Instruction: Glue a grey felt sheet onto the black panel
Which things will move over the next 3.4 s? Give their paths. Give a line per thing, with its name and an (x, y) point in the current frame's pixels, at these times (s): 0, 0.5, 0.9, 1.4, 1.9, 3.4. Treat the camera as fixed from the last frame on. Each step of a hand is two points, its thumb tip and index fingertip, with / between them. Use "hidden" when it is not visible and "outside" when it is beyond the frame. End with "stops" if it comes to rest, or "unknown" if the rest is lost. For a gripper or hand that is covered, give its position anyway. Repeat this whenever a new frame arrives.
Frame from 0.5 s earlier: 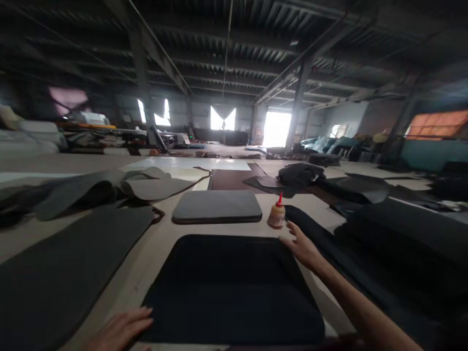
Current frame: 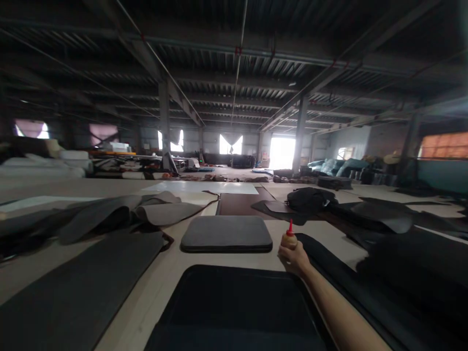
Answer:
glue bottle with red nozzle: (279, 262) (263, 283) (230, 315) (212, 331) (215, 326) (178, 321)

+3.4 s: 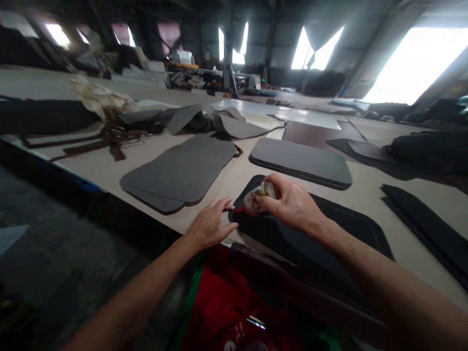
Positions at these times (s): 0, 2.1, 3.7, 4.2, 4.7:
glue bottle with red nozzle: (259, 199) outside hidden hidden (411, 214)
grey felt sheet: (183, 170) (183, 170) (183, 170) (183, 170) (179, 161)
left hand: (233, 225)/(232, 201) (231, 220)/(224, 202) (230, 220)/(232, 204) (208, 205)/(208, 192) (169, 179)/(173, 177)
right hand: (260, 196)/(265, 192) outside unknown

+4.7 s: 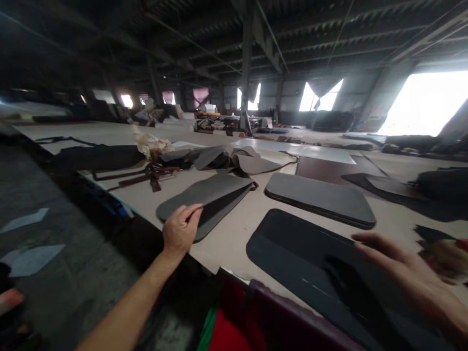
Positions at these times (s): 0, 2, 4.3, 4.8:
grey felt sheet: (205, 193) (284, 211) (336, 271) (335, 273)
left hand: (200, 210)/(202, 208) (248, 193)/(248, 187) (262, 229)/(256, 233) (259, 234)/(255, 237)
right hand: (340, 239)/(338, 237) (419, 220)/(428, 222) (440, 324)/(452, 332) unknown

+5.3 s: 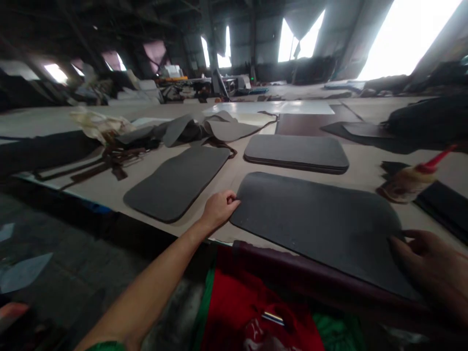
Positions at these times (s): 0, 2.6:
grey felt sheet: (312, 218) (295, 132)
right hand: (387, 238)/(397, 236) (389, 92)/(381, 99)

